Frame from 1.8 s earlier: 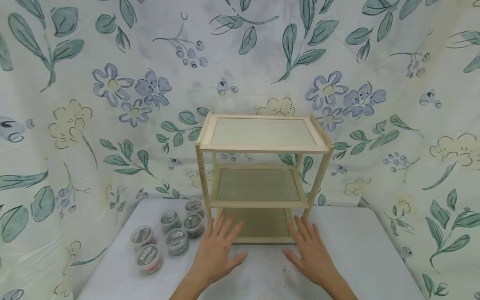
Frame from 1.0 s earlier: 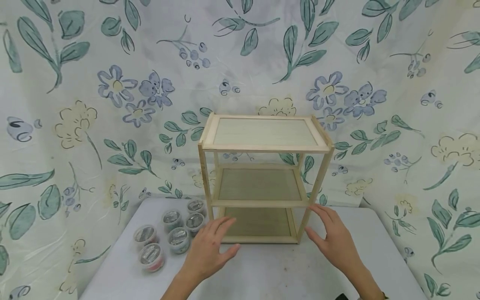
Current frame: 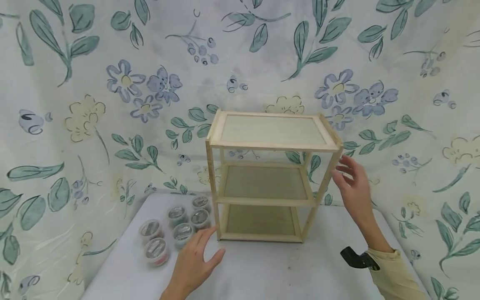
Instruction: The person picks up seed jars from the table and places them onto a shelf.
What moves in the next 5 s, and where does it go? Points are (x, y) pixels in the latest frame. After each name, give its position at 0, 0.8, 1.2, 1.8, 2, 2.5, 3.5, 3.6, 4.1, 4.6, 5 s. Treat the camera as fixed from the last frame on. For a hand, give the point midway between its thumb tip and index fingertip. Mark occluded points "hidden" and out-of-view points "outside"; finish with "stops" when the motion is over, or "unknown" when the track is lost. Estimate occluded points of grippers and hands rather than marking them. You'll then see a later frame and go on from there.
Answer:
clear seed jar with red label: (157, 253) (157, 253) (157, 253) (156, 250) (156, 250) (157, 250) (158, 250) (158, 250) (158, 238) (159, 223) (158, 200)
left hand: (209, 236) (158, 238) (142, 246) (148, 248) (149, 248) (148, 250) (148, 249) (148, 249) (149, 236) (147, 221) (148, 197)
right hand: (323, 164) (313, 154) (314, 152) (314, 160) stops

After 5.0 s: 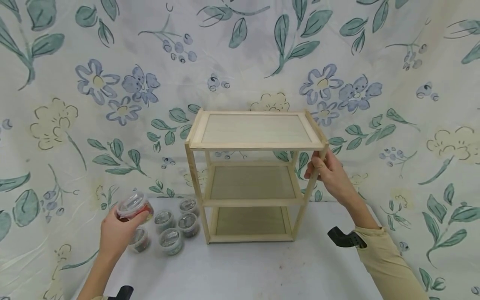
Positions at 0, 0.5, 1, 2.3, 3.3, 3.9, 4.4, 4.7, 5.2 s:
clear seed jar with red label: (135, 208) (136, 170) (146, 132) (270, 110) (299, 121) stops
left hand: (128, 205) (129, 167) (141, 129) (261, 108) (289, 122) (290, 121) (284, 123) (270, 118) (233, 95)

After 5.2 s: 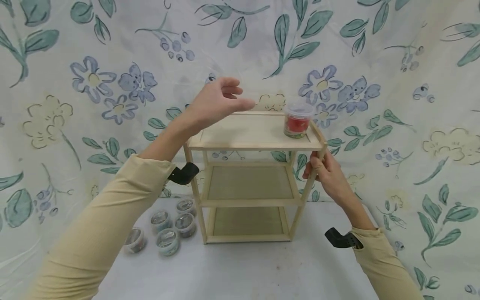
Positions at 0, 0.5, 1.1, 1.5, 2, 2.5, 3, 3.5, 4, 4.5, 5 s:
left hand: (232, 95) (172, 78) (128, 125) (118, 158) (113, 199) (115, 226) (125, 233) (124, 236) stops

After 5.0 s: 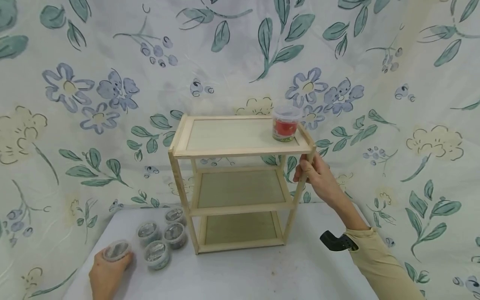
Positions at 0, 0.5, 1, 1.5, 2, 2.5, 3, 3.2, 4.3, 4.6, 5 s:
clear seed jar with red and black label: (117, 253) (104, 229) (106, 188) (118, 160) (144, 120) (181, 118) (195, 123) (197, 124) stops
left hand: (107, 251) (95, 225) (98, 185) (111, 156) (141, 117) (176, 115) (190, 120) (192, 121) (194, 123) (192, 120) (183, 116)

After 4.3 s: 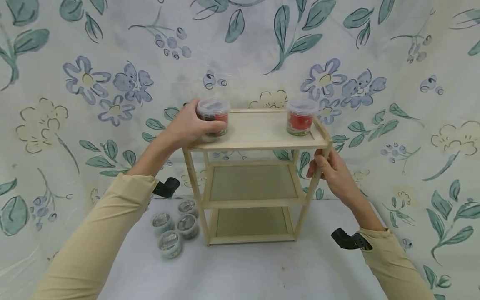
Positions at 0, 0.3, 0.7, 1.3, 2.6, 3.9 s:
left hand: (207, 116) (205, 113) (196, 108) (171, 108) (142, 221) (161, 236)

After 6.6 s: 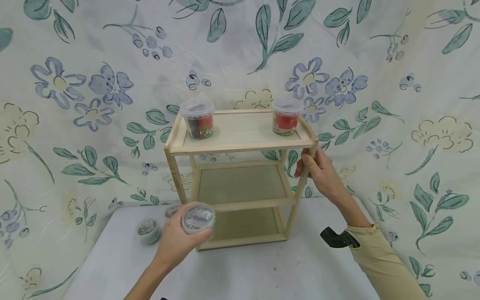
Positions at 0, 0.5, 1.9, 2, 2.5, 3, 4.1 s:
clear seed jar with green label: (198, 221) (237, 185) (277, 173) stops
left hand: (196, 214) (232, 180) (268, 170) (268, 170) (266, 169) (250, 166) (202, 205)

